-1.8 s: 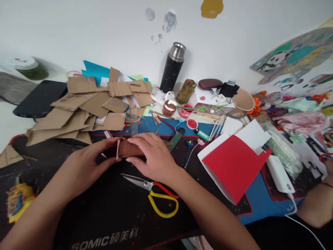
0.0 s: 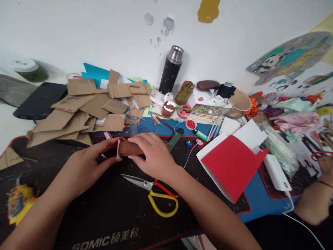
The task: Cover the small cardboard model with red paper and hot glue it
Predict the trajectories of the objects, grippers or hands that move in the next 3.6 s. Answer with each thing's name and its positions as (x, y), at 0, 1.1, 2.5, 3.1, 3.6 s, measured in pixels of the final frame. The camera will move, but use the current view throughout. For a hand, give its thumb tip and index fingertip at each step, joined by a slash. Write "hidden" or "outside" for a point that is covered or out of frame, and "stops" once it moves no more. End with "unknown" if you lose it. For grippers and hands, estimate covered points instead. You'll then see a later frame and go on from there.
right hand: (127, 155)/(126, 143) (124, 157)/(126, 143) (124, 157)/(126, 142) (125, 157)/(126, 141) (151, 152)/(146, 154)

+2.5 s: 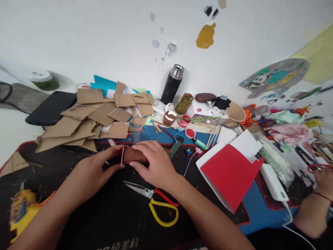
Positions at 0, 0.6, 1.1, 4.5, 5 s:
small brown cardboard boat model: (134, 156) (133, 155) (138, 156) stops
yellow hot glue gun: (24, 210) (24, 210) (24, 210) (130, 188) (134, 184)
right hand: (127, 164)/(130, 149) (129, 164)/(130, 148) (155, 159)/(150, 161) (133, 212)/(111, 192) (141, 185)/(127, 198)

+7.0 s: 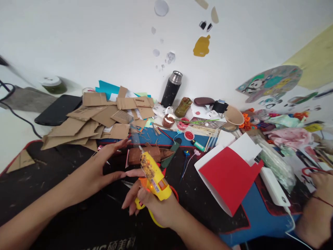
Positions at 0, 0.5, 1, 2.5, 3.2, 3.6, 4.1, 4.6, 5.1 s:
small brown cardboard boat model: (139, 155) (144, 154) (145, 151) (139, 145) (138, 143) (139, 144) (139, 143) (135, 140) (130, 138)
small red paper piece with white back: (127, 158) (129, 157) (129, 155) (121, 146) (121, 146) (125, 147) (129, 148) (129, 145) (129, 148)
yellow hot glue gun: (154, 177) (150, 183) (148, 172) (139, 169) (148, 166) (152, 170) (154, 168) (161, 161) (163, 154)
left hand: (124, 168)/(127, 140) (129, 166)/(133, 145) (133, 161)/(135, 145) (124, 153)/(119, 141) (131, 153)/(124, 142) (130, 158)/(128, 139) (129, 156)/(127, 147) (125, 153)/(122, 144) (121, 154)/(122, 145)
right hand: (135, 194)/(123, 175) (129, 198)/(124, 185) (128, 185)/(121, 179) (128, 173)/(125, 189) (132, 171)/(126, 176) (132, 176)/(131, 176) (136, 172)/(134, 173) (144, 162)/(143, 163) (145, 153)/(148, 154)

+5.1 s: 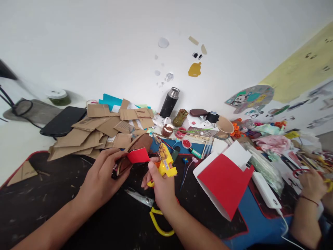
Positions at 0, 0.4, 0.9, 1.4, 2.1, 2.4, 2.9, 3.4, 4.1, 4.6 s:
small red paper piece with white back: (138, 156) (139, 156) (136, 157) (130, 161) (124, 174) (124, 178) (125, 174) (119, 170) (123, 177) (123, 177)
yellow hot glue gun: (166, 161) (165, 160) (162, 163) (153, 170) (150, 180) (150, 181) (153, 176) (163, 169) (163, 169) (148, 175)
left hand: (126, 162)/(127, 153) (125, 163)/(130, 153) (125, 164)/(130, 154) (123, 164)/(128, 152) (121, 159)/(124, 149) (116, 162)/(127, 148) (122, 172)/(123, 178) (115, 168)/(117, 174) (116, 165)/(112, 159) (119, 154)/(121, 158)
right hand: (151, 160)/(150, 162) (147, 157)/(150, 161) (141, 160)/(145, 166) (128, 171)/(132, 176) (127, 186)/(128, 185) (129, 186)/(129, 185) (132, 180)/(132, 179) (145, 170)/(144, 169) (146, 170)/(145, 171) (130, 184)/(129, 179)

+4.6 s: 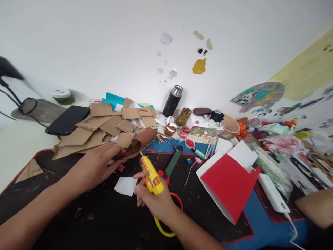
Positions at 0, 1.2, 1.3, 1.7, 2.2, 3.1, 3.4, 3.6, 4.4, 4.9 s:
small brown cardboard boat model: (138, 143) (131, 140) (130, 140) (127, 137) (127, 138) stops
yellow hot glue gun: (151, 175) (153, 170) (152, 171) (147, 167) (146, 164) (152, 165) stops
left hand: (121, 154)/(123, 157) (118, 163)/(126, 165) (118, 162)/(126, 164) (117, 159)/(124, 160) (114, 160)/(126, 157) (113, 161)/(123, 158) (114, 162)/(124, 158) stops
right hand: (132, 185)/(132, 178) (138, 177)/(135, 183) (136, 178)/(133, 181) (130, 181)/(135, 174) (135, 169)/(135, 173) (140, 169)/(145, 180) (139, 169)/(145, 182) (140, 169)/(145, 182) (140, 169)/(147, 182) (140, 169)/(147, 183)

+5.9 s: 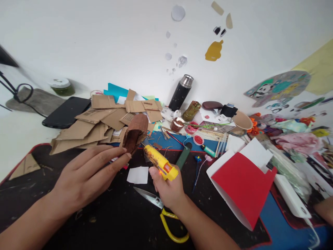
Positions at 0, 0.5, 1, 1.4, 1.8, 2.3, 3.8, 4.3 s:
yellow hot glue gun: (160, 162) (162, 162) (163, 162) (163, 162) (164, 162) (165, 162) (168, 161) (168, 161)
left hand: (116, 160)/(129, 159) (118, 161)/(129, 158) (115, 159)/(128, 157) (117, 158)/(130, 158) (117, 162)/(131, 159) (114, 159)/(129, 159) (115, 165)/(132, 161) (115, 167)/(133, 162)
right hand: (149, 167)/(155, 183) (150, 166)/(156, 182) (150, 166)/(157, 182) (151, 166)/(157, 182) (151, 165)/(157, 182) (152, 164)/(158, 181) (155, 163)/(158, 180) (156, 163)/(159, 181)

